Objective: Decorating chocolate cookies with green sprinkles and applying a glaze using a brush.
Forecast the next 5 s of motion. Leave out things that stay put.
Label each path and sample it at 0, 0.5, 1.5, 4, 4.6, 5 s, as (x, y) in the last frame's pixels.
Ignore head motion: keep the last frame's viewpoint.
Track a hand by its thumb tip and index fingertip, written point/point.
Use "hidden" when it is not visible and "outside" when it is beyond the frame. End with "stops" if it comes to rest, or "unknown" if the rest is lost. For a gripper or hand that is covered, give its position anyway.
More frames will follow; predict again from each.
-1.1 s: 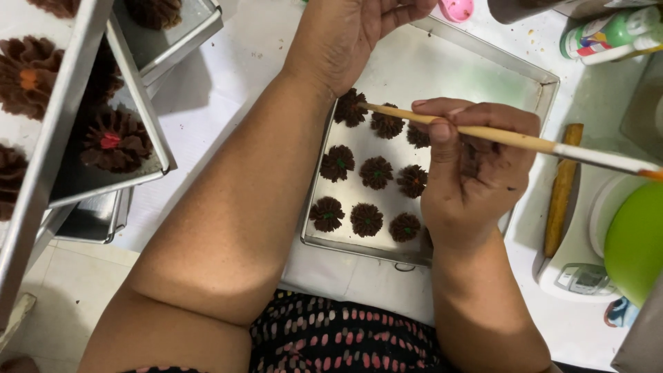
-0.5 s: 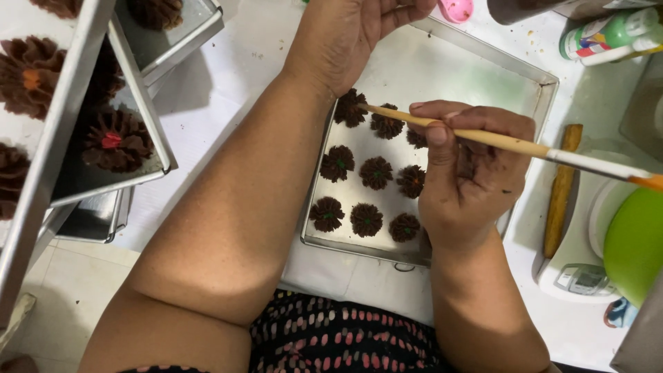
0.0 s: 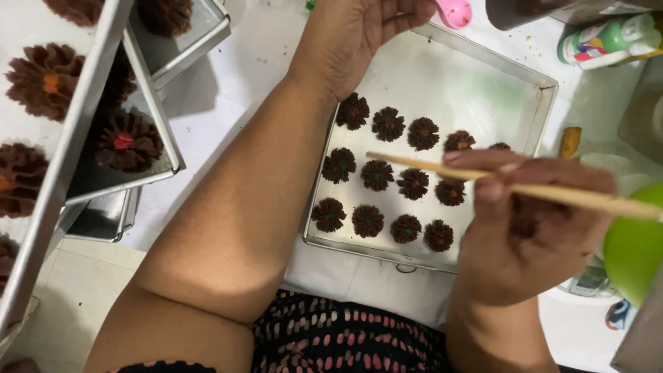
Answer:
wooden paintbrush with orange bristles: (568, 195) (484, 202) (481, 198) (533, 215) (536, 211) (559, 209)
right hand: (495, 171)/(518, 176) (411, 185)/(422, 183) (409, 182)/(423, 179) (454, 193)/(467, 190) (459, 190)/(475, 189) (477, 195)/(523, 186)

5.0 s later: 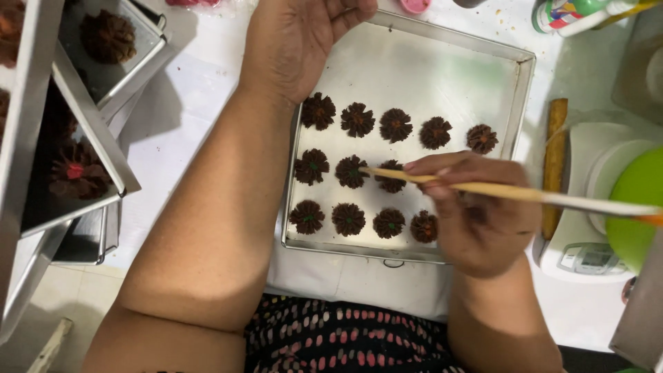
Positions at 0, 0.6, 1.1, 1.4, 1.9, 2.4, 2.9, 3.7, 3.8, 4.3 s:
wooden paintbrush with orange bristles: (516, 193) (542, 190) (531, 191) (533, 191) (535, 188) (586, 171) (566, 166) (617, 191) (623, 211) (632, 229)
right hand: (439, 185)/(473, 173) (464, 184)/(479, 177) (455, 186)/(469, 176) (456, 186)/(468, 176) (464, 187)/(482, 176) (511, 177)/(520, 171) (497, 170)/(506, 167) (538, 181)/(552, 179) (546, 194)/(559, 190) (562, 210)/(578, 207)

